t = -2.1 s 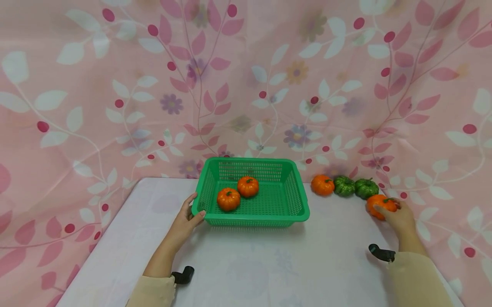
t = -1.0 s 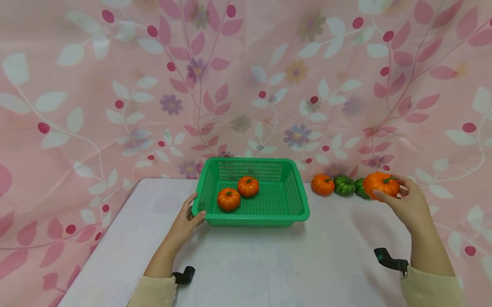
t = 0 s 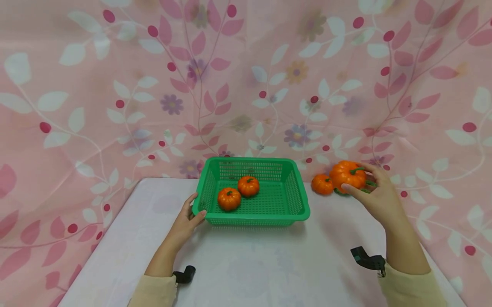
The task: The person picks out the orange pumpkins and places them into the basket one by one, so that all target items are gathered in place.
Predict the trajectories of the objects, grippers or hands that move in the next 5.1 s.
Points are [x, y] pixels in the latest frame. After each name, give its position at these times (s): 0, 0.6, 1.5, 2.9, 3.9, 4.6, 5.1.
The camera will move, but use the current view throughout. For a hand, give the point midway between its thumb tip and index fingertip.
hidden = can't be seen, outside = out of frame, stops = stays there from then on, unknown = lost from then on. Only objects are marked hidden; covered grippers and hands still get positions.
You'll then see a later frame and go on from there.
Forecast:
orange pumpkin: [347, 177] [322, 179] [289, 189] [264, 196] [262, 199] stops
right hand: [350, 174] [323, 177] [288, 186] [261, 192] [260, 197] [260, 197] [262, 191]

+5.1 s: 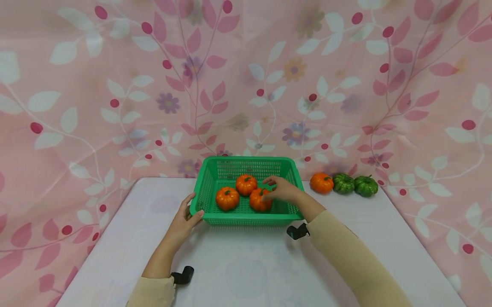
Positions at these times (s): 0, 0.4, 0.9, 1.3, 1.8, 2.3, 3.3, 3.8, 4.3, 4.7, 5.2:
right hand: [261, 191] [264, 187] [274, 184] [287, 182] [306, 178] [320, 176] [326, 177] [325, 178] [323, 178] [323, 180] [321, 183]

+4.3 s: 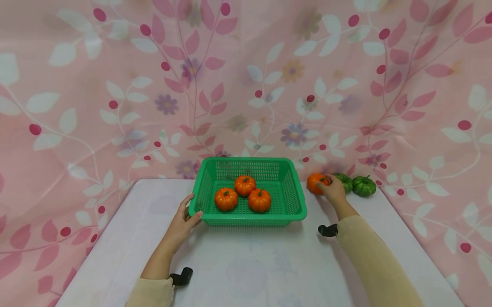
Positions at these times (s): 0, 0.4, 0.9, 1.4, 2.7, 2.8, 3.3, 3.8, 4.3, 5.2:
orange pumpkin: [318, 184] [318, 184] [317, 187] [318, 190] [319, 180] [318, 177] [302, 169] [285, 168] [275, 172] [269, 176]
right hand: [321, 178] [321, 180] [319, 183] [320, 185] [322, 177] [321, 175] [303, 165] [285, 163] [273, 168] [266, 172]

